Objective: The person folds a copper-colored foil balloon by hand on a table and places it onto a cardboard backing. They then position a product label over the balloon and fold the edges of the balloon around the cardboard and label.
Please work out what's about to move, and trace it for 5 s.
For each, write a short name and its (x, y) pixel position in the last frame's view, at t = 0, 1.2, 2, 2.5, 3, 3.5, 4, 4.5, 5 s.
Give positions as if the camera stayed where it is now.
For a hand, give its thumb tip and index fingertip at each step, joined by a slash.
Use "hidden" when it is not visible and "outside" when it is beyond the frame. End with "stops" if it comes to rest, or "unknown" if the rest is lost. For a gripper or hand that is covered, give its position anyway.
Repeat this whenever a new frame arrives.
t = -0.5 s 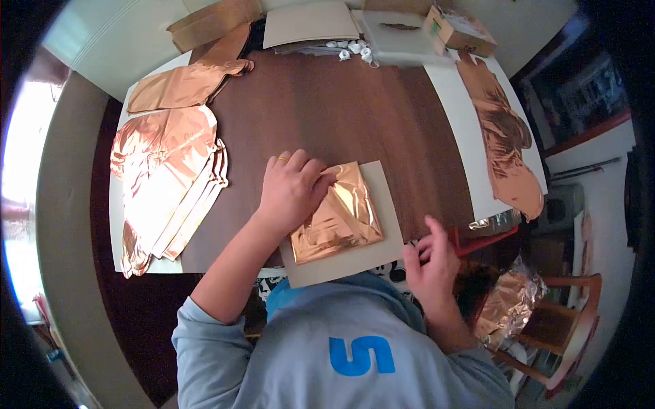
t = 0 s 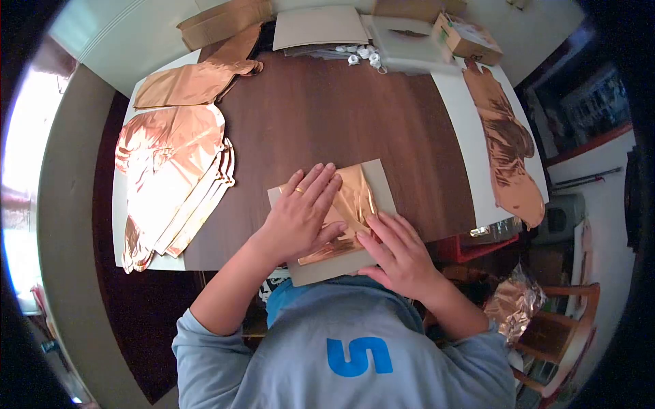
folded copper foil balloon: (332, 214) (318, 215) (326, 213) (332, 226) (331, 226) (326, 214) (326, 203) (335, 209) (338, 207)
cardboard backing card with hang slot: (336, 223) (336, 223) (336, 223) (346, 243) (480, 170) (325, 201) (321, 199) (334, 203) (334, 203)
left hand: (343, 225)/(337, 177) (308, 234)/(286, 192) (336, 220)/(316, 183) (347, 232)/(328, 192) (345, 236)/(328, 192) (341, 221)/(318, 181) (287, 187)/(285, 160) (321, 259)/(319, 208) (326, 255)/(341, 228)
right hand: (363, 275)/(360, 233) (328, 225)/(336, 173) (404, 260)/(406, 256) (393, 265)/(381, 270) (509, 208)/(502, 203) (382, 227)/(397, 220) (330, 185)/(324, 150) (337, 186)/(329, 151) (336, 187)/(330, 151)

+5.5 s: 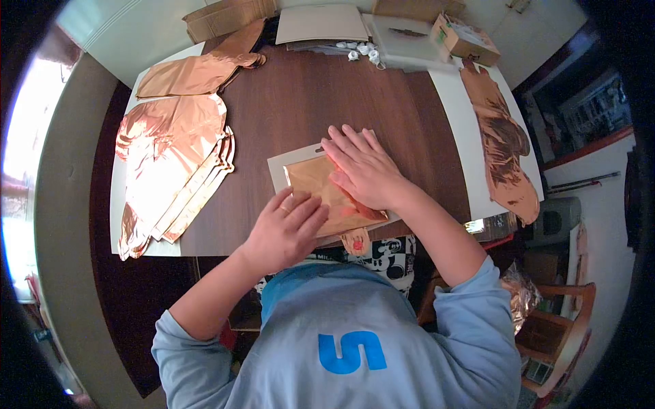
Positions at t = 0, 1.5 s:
left hand: (311, 237)/(325, 208) (314, 206)/(317, 189)
right hand: (332, 175)/(327, 141) (365, 235)/(360, 222)

